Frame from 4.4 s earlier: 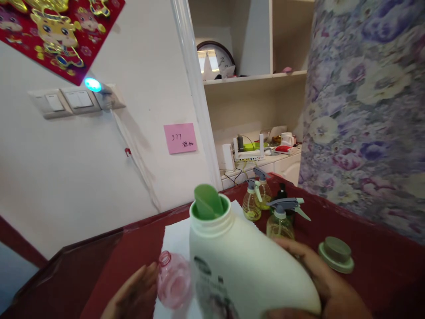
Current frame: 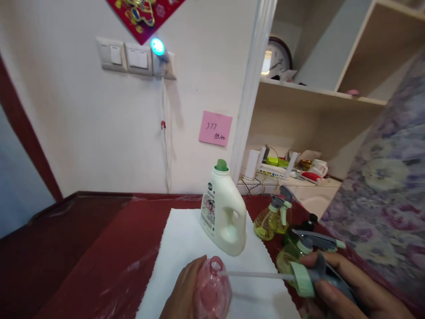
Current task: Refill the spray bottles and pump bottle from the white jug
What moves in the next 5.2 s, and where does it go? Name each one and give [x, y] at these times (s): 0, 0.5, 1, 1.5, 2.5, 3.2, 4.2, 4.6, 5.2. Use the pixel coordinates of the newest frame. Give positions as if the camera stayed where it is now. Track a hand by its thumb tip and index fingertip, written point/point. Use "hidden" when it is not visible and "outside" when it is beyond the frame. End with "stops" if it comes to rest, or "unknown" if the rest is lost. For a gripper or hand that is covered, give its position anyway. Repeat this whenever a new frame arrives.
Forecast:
pink translucent spray bottle: [213, 292] [214, 293] [214, 293] [215, 295] [209, 304] [209, 293] [210, 295] [211, 296] [211, 292]
gray and green spray head with tube: hidden [238, 247] [218, 257] [213, 256] hidden [208, 258] [213, 259] [221, 262] [209, 248]
left hand: [213, 312]/[204, 259] [211, 318]/[208, 261] outside/[208, 262] outside/[207, 262] [215, 272]/[216, 264] [220, 294]/[212, 255] [214, 299]/[207, 260] [214, 296]/[208, 261] [215, 295]/[207, 257]

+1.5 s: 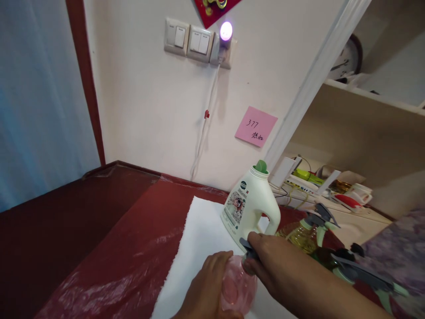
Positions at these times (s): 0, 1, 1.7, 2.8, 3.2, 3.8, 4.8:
pink translucent spray bottle: [238, 287] [247, 296] [242, 284] stops
gray and green spray head with tube: [251, 252] hidden [247, 252] [252, 254] [268, 261] [252, 243] [269, 258]
left hand: outside/[231, 254] [254, 267]/[254, 260] [255, 289]/[245, 250] [244, 291]/[240, 252] [245, 289]/[242, 254] [246, 288]/[237, 250] [245, 287]/[240, 253]

